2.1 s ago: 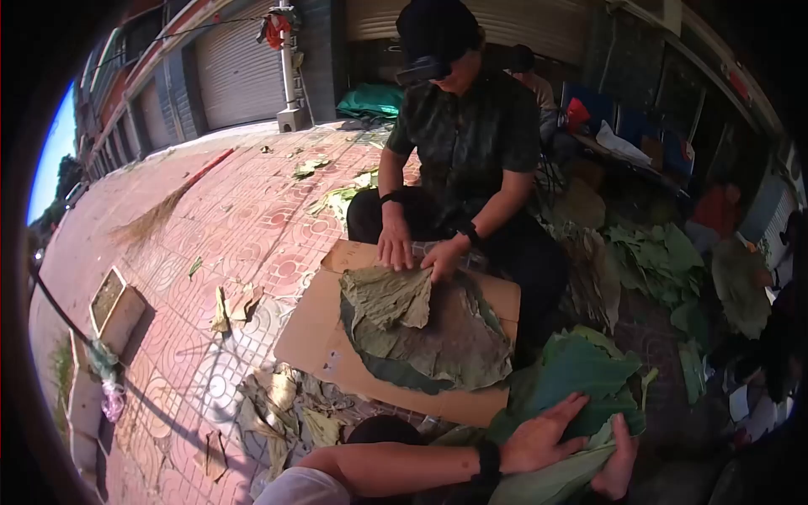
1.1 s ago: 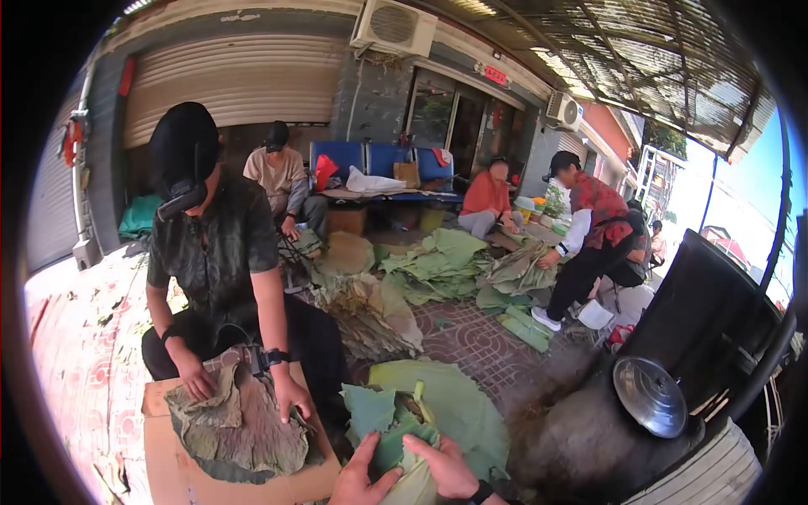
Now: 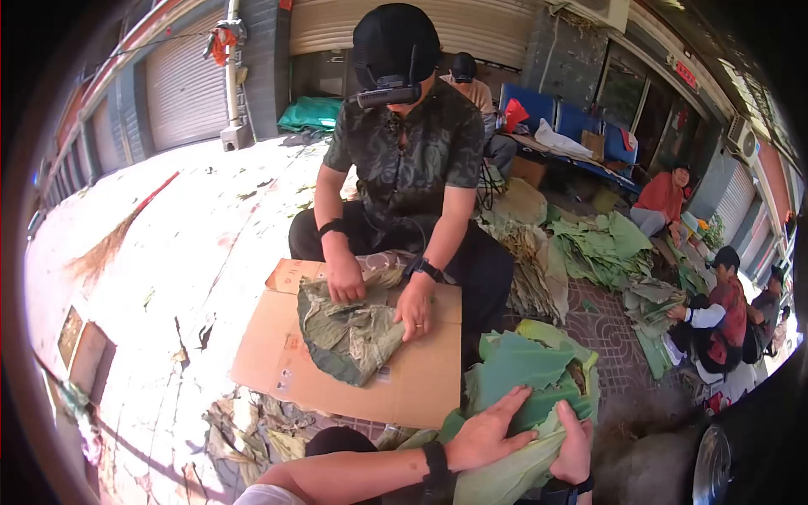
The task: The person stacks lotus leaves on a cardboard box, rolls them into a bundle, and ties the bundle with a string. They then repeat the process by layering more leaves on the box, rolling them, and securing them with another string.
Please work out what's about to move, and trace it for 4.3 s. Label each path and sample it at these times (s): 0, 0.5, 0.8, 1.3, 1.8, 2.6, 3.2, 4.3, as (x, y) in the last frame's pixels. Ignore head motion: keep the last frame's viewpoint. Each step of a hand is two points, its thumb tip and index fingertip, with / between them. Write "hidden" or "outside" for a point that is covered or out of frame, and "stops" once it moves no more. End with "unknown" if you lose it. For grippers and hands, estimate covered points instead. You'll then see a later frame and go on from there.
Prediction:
bunch of lotus leaves: (530, 410) (522, 400) (523, 407) (521, 401) (521, 398) (530, 406) (520, 402) (551, 415)
left hand: (532, 435)/(525, 386) (528, 434)/(521, 386) (529, 435)/(522, 385) (529, 433)/(523, 385) (529, 434)/(521, 386) (533, 433)/(523, 388) (533, 439)/(519, 385) (551, 453)/(529, 381)
right hand: (563, 404)/(559, 393) (563, 402)/(560, 386) (564, 401)/(560, 386) (567, 402)/(565, 387) (562, 405)/(559, 390) (564, 404)/(559, 391) (562, 402)/(553, 388) (586, 403)/(555, 396)

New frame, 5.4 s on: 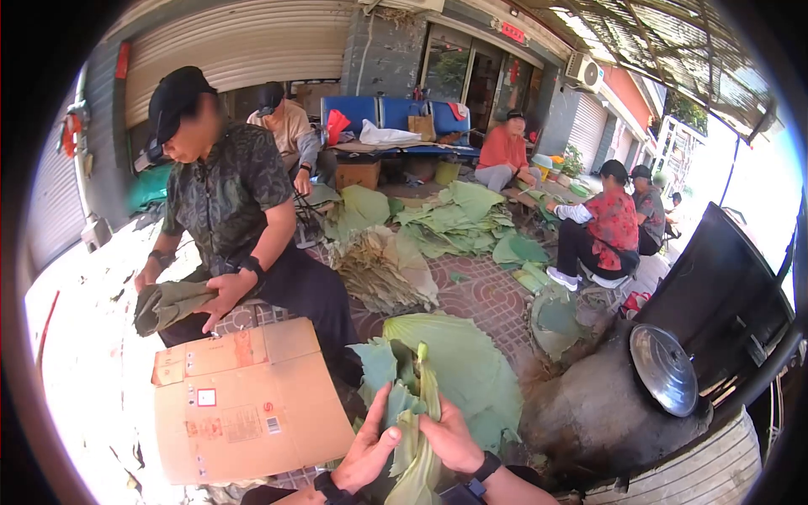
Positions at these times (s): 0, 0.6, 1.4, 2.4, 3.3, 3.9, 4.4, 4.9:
bunch of lotus leaves: (409, 410) (399, 420) (409, 405) (383, 413) (397, 398) (433, 403) (421, 399) (430, 401)
left hand: (404, 433)/(385, 385) (417, 447)/(380, 384) (396, 426)/(374, 378) (339, 403)/(356, 386) (255, 372)/(285, 368) (322, 404)/(352, 410) (315, 403)/(346, 410) (328, 405)/(357, 409)
right hand: (413, 414)/(408, 394) (402, 418)/(401, 392) (413, 416)/(408, 390) (443, 409)/(445, 383) (498, 363)/(491, 349) (509, 362)/(498, 349) (496, 364)/(489, 348) (496, 364)/(489, 348)

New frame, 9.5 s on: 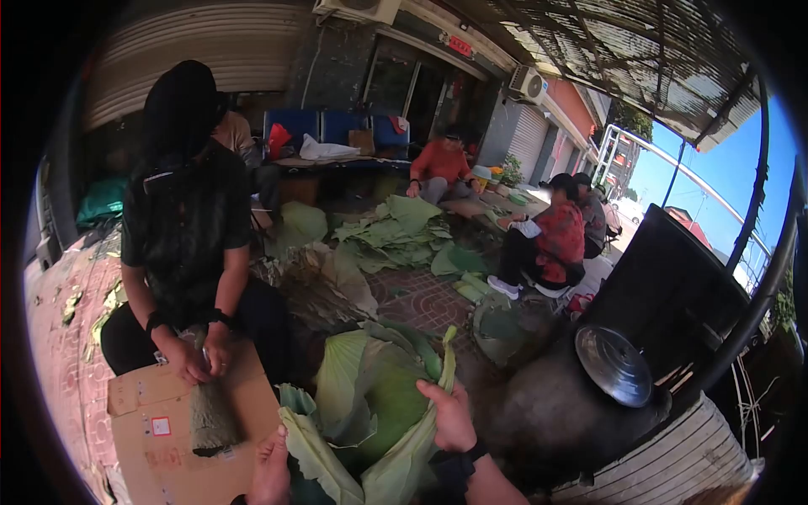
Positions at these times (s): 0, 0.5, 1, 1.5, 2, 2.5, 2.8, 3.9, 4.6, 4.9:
bunch of lotus leaves: (376, 417) (384, 417) (385, 416) (384, 417) (357, 427) (388, 414) (370, 419) (352, 430) (347, 434) (355, 422)
dark green lotus leaf: hidden hidden hidden hidden (293, 452) (124, 425) (132, 417) (153, 430) stops
light green lotus leaf: hidden hidden hidden hidden hidden hidden hidden hidden (322, 399) (297, 424)
left hand: (276, 427)/(301, 430) (276, 425)/(300, 424) (279, 426)/(303, 425) (280, 428)/(305, 426) (243, 414)/(270, 412) (77, 421)/(83, 394) (98, 407)/(111, 397) (370, 457)/(325, 410) (320, 436)/(325, 418) (261, 426)/(268, 411)
right hand: (422, 383)/(418, 370) (425, 383)/(423, 369) (424, 384)/(422, 370) (423, 385)/(421, 371) (428, 383)/(422, 364) (439, 376)/(433, 364) (417, 381)/(413, 363) (372, 405)/(359, 397) (346, 428)/(346, 408) (385, 406)/(384, 385)

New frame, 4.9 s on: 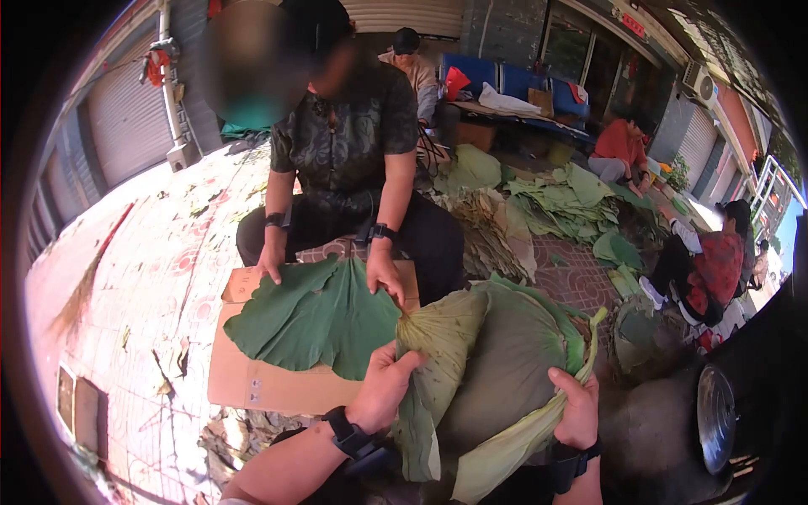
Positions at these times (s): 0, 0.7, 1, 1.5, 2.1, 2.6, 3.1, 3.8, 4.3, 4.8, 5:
bunch of lotus leaves: (518, 379) (522, 377) (515, 377) (537, 371) (534, 369) (510, 376) (506, 379) (496, 367) (528, 376) (515, 377) (521, 377)
light green lotus leaf: (436, 360) (263, 306) (397, 380) (449, 428) (354, 298) (334, 313) stops
brownish lotus leaf: hidden hidden hidden hidden hidden hidden (489, 349) (439, 355) (351, 400) (273, 337) (270, 326)
round green lotus leaf: hidden hidden hidden hidden hidden hidden hidden (495, 342) (515, 363) (498, 361) (507, 362)
left hand: (423, 356)/(435, 342) (227, 307)/(241, 290) (349, 368)/(371, 349) (406, 416)/(427, 401) (324, 315)/(312, 283) (478, 405)/(470, 356) (518, 407)/(482, 353) (422, 347)/(436, 354) (323, 353)/(346, 354) (229, 299)/(249, 296) (238, 295)/(256, 291)
right hand: (555, 372)/(561, 351) (585, 359)/(594, 339) (576, 356)/(581, 334) (588, 356)/(593, 337) (591, 359)/(596, 338) (550, 368)/(555, 352) (518, 380)/(519, 364) (548, 370)/(545, 353) (592, 361)/(587, 341) stops

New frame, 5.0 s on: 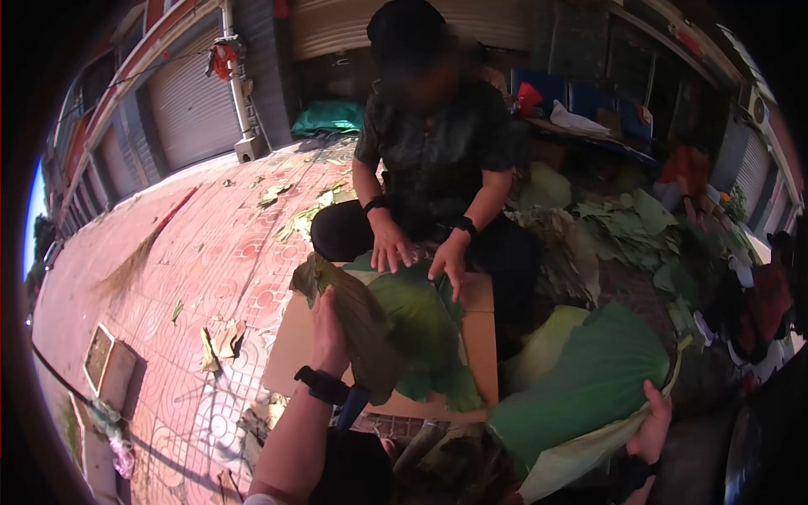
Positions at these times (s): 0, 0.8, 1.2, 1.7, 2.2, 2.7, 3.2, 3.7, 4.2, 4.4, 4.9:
bunch of lotus leaves: (591, 394) (597, 395) (595, 399) (568, 388) (528, 389) (476, 378) (585, 379) (601, 398) (615, 389) (610, 393) (609, 393)
brownish lotus leaf: (353, 322) (356, 316) (353, 314) (498, 335) (479, 338) (421, 347) (231, 280) (530, 354) (556, 412) (539, 393) (525, 389)
round green lotus leaf: (587, 376) (599, 379) (597, 383) (573, 350) (518, 376) (451, 367) (317, 348) (380, 351) stops
left hand: (326, 288)/(342, 287) (320, 287)/(342, 281) (313, 294)/(335, 289) (568, 409)/(543, 353) (511, 395)/(507, 368) (475, 374)/(465, 356) (291, 267)/(284, 248) (524, 401)/(527, 393) (548, 421)/(552, 422) (533, 417)/(537, 412) (526, 413)/(530, 405)
right hand: (651, 383)/(649, 366) (659, 385)/(656, 367) (654, 383)/(650, 364) (591, 381)/(575, 366) (560, 377)/(548, 360) (491, 352)/(483, 338) (675, 365)/(665, 349) (674, 374)/(666, 361) (666, 380)/(659, 372) (661, 379)/(652, 372) (655, 373)/(646, 369)

